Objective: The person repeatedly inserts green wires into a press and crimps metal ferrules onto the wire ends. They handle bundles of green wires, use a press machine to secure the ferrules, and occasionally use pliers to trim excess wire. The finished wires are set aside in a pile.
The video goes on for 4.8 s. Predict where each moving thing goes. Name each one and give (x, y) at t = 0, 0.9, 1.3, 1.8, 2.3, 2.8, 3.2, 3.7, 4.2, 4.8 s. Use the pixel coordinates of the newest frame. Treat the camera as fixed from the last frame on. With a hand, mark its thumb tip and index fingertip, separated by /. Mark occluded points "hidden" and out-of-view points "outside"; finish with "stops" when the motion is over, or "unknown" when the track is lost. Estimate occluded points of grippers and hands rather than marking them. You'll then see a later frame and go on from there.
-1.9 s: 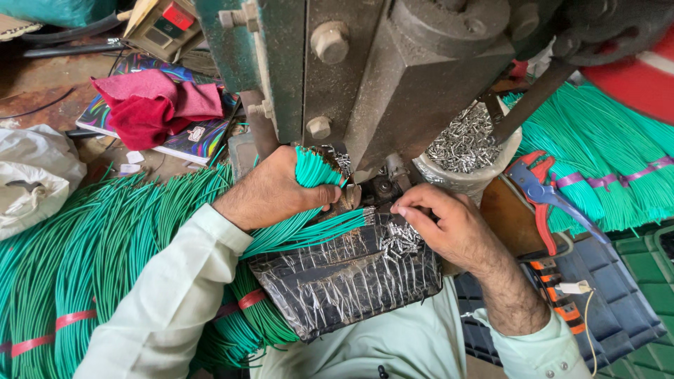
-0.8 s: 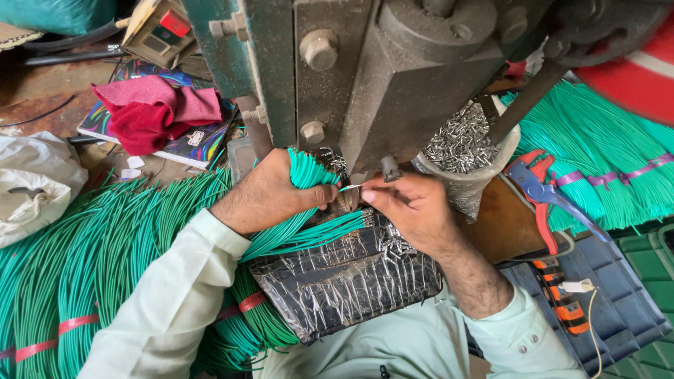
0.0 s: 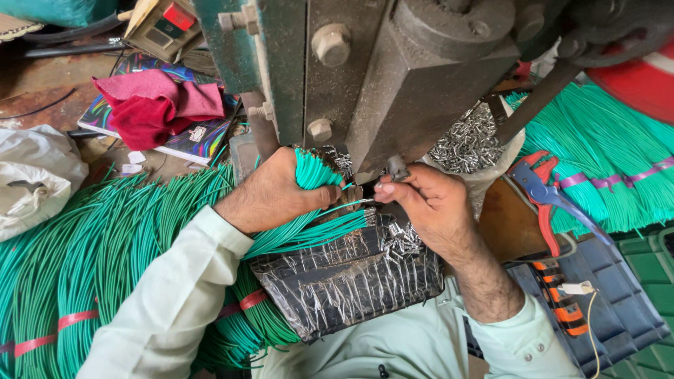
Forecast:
right hand: (390, 187)/(384, 184) (379, 200)/(374, 192) (397, 230)/(401, 226) (384, 189)/(380, 182) (376, 185)/(375, 191) (402, 228)/(402, 218) (393, 188)/(387, 183) (369, 187)/(372, 187) (404, 211)/(398, 203) (378, 186)/(374, 183)

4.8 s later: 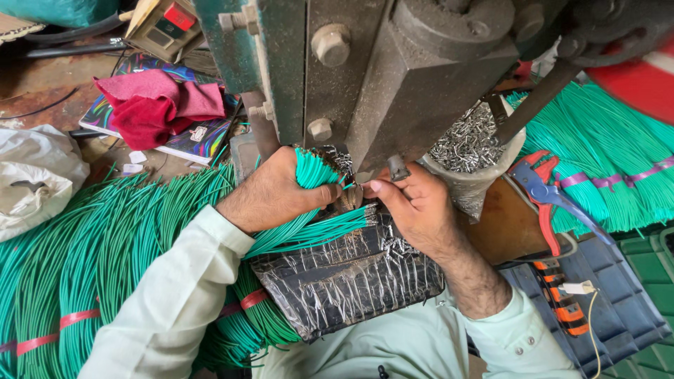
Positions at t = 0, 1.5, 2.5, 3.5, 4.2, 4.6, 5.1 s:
right hand: (378, 186)/(374, 183) (374, 189)/(372, 187) (405, 216)/(404, 209) (372, 192)/(370, 186) (399, 205)/(398, 197) (373, 187)/(371, 185) (371, 191)/(368, 184)

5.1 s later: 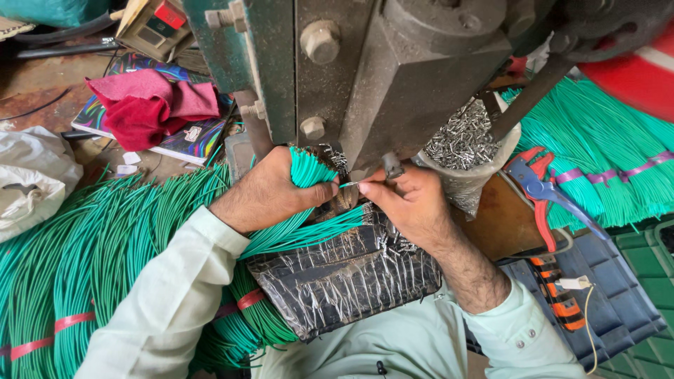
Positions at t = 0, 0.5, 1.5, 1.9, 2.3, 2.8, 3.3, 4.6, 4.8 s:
left hand: (333, 193)/(336, 184) (333, 198)/(333, 194) (329, 194)/(335, 186) (329, 194)/(335, 184) (333, 194)/(334, 189) (332, 198)/(327, 195) (331, 194)/(327, 190) (333, 192)/(332, 187) (334, 194)/(337, 187)
right hand: (367, 188)/(364, 182) (392, 233)/(393, 228) (367, 186)/(366, 182) (367, 188)/(372, 186) (394, 218)/(387, 206) (385, 187)/(378, 183) (366, 185)/(369, 188) (372, 187)/(370, 184) (365, 187)/(369, 189)

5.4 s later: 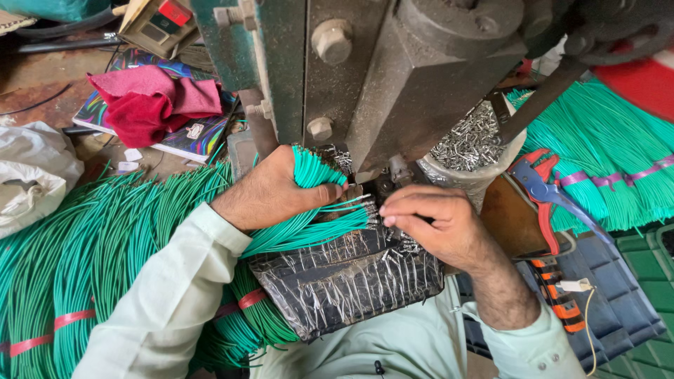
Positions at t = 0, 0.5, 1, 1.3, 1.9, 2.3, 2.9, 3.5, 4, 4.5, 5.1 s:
small metal ferrule: hidden hidden (359, 184) (361, 200) hidden hidden hidden hidden hidden hidden hidden
right hand: (391, 218)/(387, 212) (392, 188)/(384, 182) (370, 186)/(375, 189) (380, 206)/(374, 196) (396, 199)/(392, 192) (371, 186)/(375, 184) (370, 191)/(368, 185) (393, 190)/(387, 184) (369, 186)/(375, 188) (403, 213)/(399, 202) (413, 211)/(410, 207)

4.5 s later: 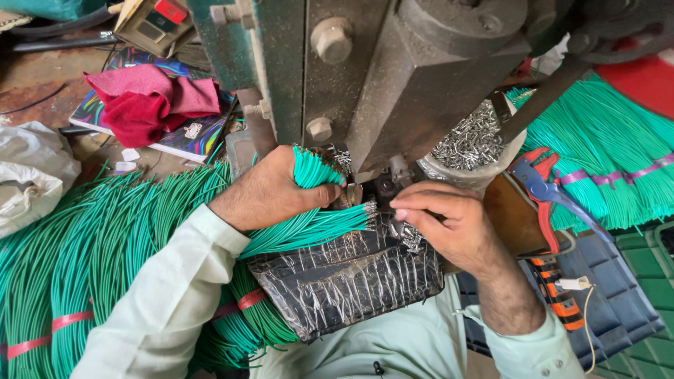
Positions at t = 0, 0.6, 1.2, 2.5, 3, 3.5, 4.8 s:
right hand: (402, 213)/(398, 202) (413, 211)/(409, 207) (407, 193)/(405, 187) (408, 213)/(406, 208) (376, 185)/(372, 181) (365, 187)/(368, 188) (367, 186)/(373, 187)

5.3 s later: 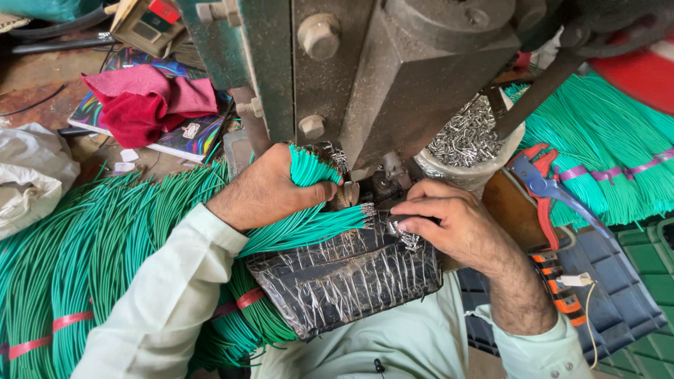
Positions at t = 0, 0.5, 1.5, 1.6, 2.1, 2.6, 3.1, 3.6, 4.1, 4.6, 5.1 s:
right hand: (402, 228)/(396, 215) (388, 186)/(379, 179) (394, 211)/(387, 203) (394, 231)/(392, 217) (374, 181)/(373, 177) (369, 182)/(365, 182) (410, 225)/(412, 213) (382, 187)/(374, 177) (369, 178)/(366, 179) (416, 226)/(408, 214) (391, 185)/(387, 180)

